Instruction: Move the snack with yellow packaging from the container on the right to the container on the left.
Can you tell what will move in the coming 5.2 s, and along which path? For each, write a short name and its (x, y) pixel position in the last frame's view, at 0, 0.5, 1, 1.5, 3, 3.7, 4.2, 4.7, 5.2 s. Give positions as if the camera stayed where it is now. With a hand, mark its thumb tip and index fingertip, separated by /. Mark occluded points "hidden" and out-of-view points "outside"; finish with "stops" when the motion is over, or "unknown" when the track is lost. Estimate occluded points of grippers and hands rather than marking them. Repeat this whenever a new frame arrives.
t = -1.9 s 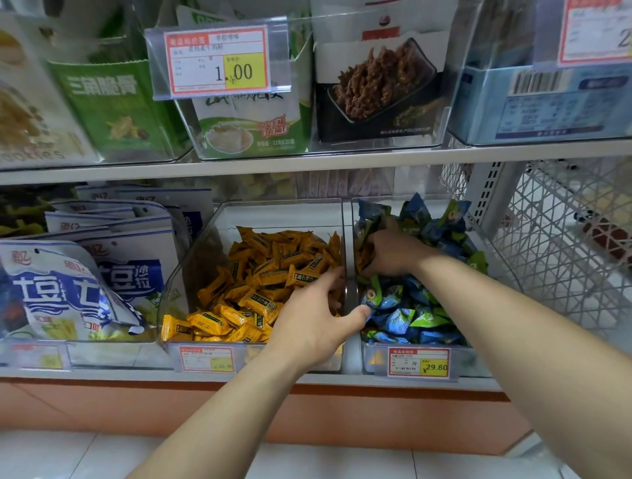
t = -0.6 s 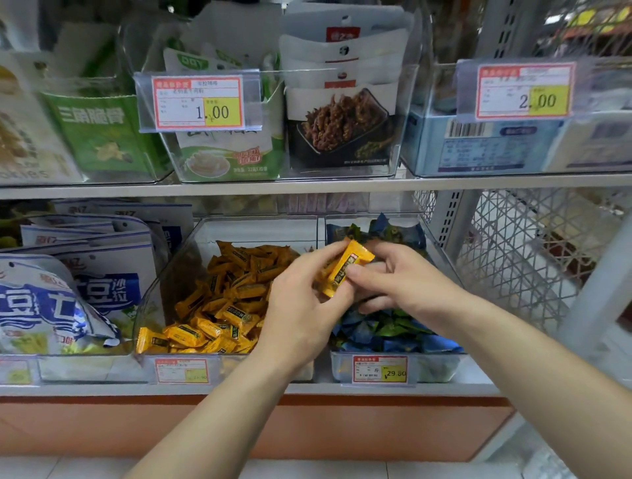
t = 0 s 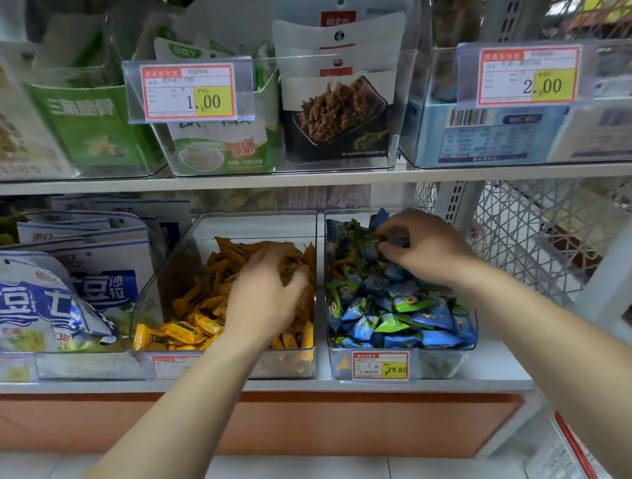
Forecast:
yellow snack packet: (343, 266) (341, 262) (339, 258) (338, 254) (253, 257) hidden hidden hidden hidden
left hand: (303, 266)/(291, 242) (333, 292)/(317, 259) (333, 296)/(317, 258) (333, 296)/(318, 261) (261, 265)/(240, 236) (401, 231)/(395, 207) (375, 247)/(366, 225) (370, 246)/(374, 243) (360, 212)/(369, 205)
right hand: (378, 244)/(374, 233) (326, 277)/(332, 247) (323, 277)/(327, 257) (328, 267)/(329, 247) (283, 259)/(287, 243) (416, 265)/(431, 229) (414, 266)/(432, 232) (414, 267)/(433, 232) (422, 246)/(429, 214)

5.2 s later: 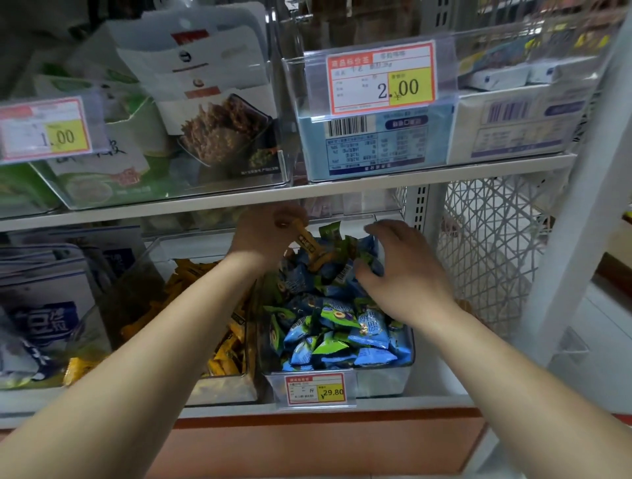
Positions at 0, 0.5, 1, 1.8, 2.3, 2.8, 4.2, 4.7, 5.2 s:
yellow snack packet: (309, 243) (390, 236) (345, 245) hidden hidden hidden hidden hidden hidden
yellow snack packet: hidden hidden hidden hidden hidden (297, 258) (236, 262) hidden hidden
left hand: (299, 225)/(306, 218) (331, 263)/(324, 254) (301, 233)/(307, 222) (192, 292)/(173, 271) (268, 295)/(263, 272) (267, 297)/(260, 267) (238, 264)/(240, 261) (269, 298)/(258, 273) (267, 302)/(261, 276)
right hand: (357, 257)/(367, 223) (388, 242)/(389, 254) (350, 251)/(349, 241) (280, 276)/(284, 260) (283, 255)/(283, 236) (293, 271)/(289, 254) (293, 275)/(296, 267) (289, 255)/(283, 236) (287, 265)/(282, 253)

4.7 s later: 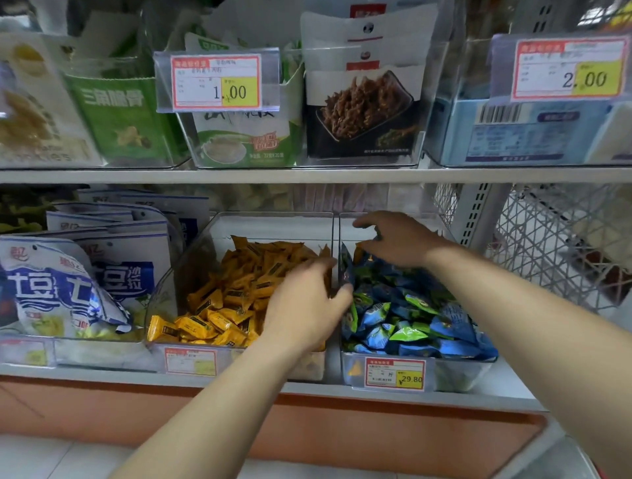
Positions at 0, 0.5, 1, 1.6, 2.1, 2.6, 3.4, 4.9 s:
yellow snack packet: hidden hidden hidden hidden hidden hidden (430, 244) (458, 254)
left hand: (351, 280)/(335, 256) (349, 284)/(339, 258) (353, 260)/(347, 232) (340, 242)/(333, 225) (405, 238)/(393, 236) (402, 239)/(395, 236) (415, 248)/(421, 237) (402, 242)/(396, 237)
right hand: (362, 242)/(354, 224) (356, 253)/(348, 241) (368, 231)/(364, 231) (442, 270)/(446, 243) (415, 301)/(405, 264) (412, 299)/(406, 267) (426, 256)/(426, 219) (459, 250)/(454, 234)

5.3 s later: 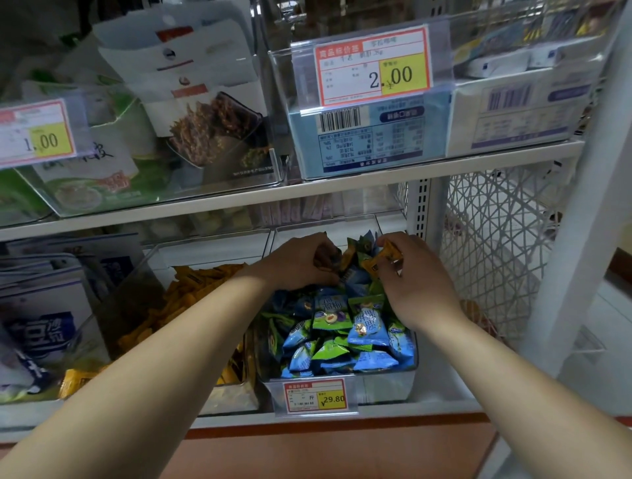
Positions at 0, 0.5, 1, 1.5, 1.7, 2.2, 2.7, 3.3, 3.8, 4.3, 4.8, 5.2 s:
yellow snack packet: (381, 259) (380, 259) (382, 258) (382, 259) (377, 254) (279, 284) hidden hidden hidden hidden hidden hidden
yellow snack packet: hidden hidden hidden (322, 240) (315, 230) (257, 274) hidden hidden hidden hidden hidden hidden
left hand: (339, 281)/(338, 253) (340, 256)/(336, 253) (339, 252)/(340, 249) (333, 250)/(335, 246) (324, 221)/(325, 222) (244, 264)/(257, 263) (166, 289)/(164, 270) (260, 318)/(249, 284) (266, 312)/(257, 283) stops
right hand: (379, 255)/(375, 241) (378, 257)/(373, 243) (377, 256)/(374, 243) (378, 256)/(373, 242) (376, 255)/(373, 238) (271, 272)/(258, 278) (175, 296)/(184, 263) (332, 276)/(331, 263) (299, 282)/(308, 275) (307, 263)/(316, 263) (303, 272)/(308, 265) (299, 276)/(310, 260)

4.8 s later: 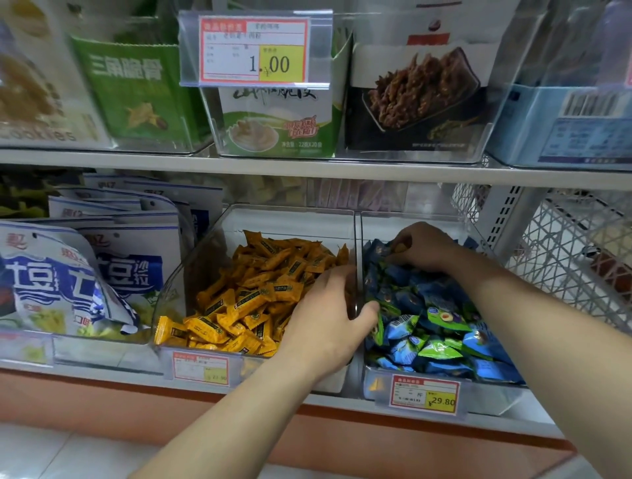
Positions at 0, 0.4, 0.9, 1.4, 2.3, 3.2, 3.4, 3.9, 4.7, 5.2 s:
yellow snack packet: (400, 247) (412, 250) (436, 255) (295, 264) hidden hidden hidden hidden hidden hidden
yellow snack packet: hidden hidden hidden hidden hidden (452, 288) (451, 286) (450, 281) (542, 256) (538, 264)
left hand: (376, 299)/(356, 261) (377, 301)/(356, 263) (383, 280)/(367, 243) (304, 265)/(288, 251) (439, 278)/(434, 256) (455, 273)/(437, 279) (469, 284)/(440, 283) (447, 290)/(446, 277) (448, 284)/(442, 290) (464, 258)/(461, 262)
right hand: (385, 262)/(390, 256) (392, 266)/(406, 252) (424, 255)/(427, 246) (477, 275)/(471, 263) (500, 292)/(491, 261) (499, 293)/(491, 259) (497, 295)/(491, 259) (495, 294)/(490, 261) (538, 258)/(524, 266) (534, 258)/(519, 263)

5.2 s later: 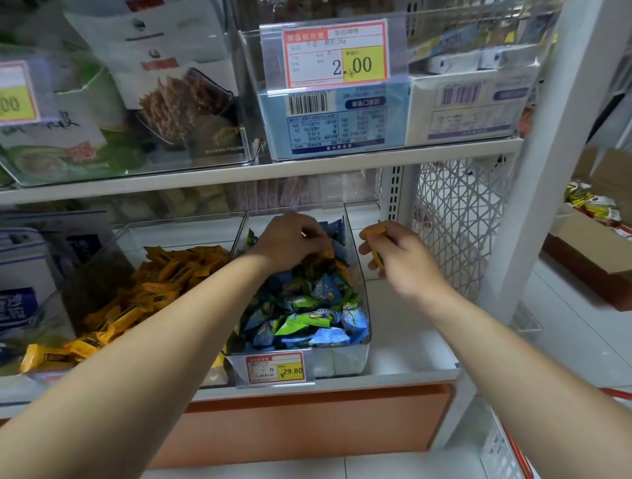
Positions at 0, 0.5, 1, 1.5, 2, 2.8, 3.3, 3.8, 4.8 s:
yellow snack packet: (374, 237) (371, 224) (383, 267) (287, 251) hidden hidden hidden hidden hidden
yellow snack packet: (342, 269) (342, 269) (343, 275) (241, 274) hidden hidden hidden hidden hidden
yellow snack packet: hidden hidden hidden hidden hidden hidden hidden (325, 242) (385, 230)
left hand: (329, 241)/(327, 245) (351, 216)/(357, 232) (348, 268)/(344, 259) (248, 280)/(237, 272) (133, 289)/(138, 277) (302, 257)/(306, 252) (319, 257)/(317, 246) (329, 252)/(327, 250) (320, 239)/(327, 239)
right hand: (372, 232)/(361, 238) (364, 224)/(359, 229) (364, 234)/(369, 256) (256, 248)/(274, 260) (140, 241)/(153, 238) (342, 253)/(350, 230) (351, 256)/(341, 236) (348, 256)/(341, 243) (381, 218)/(376, 223)

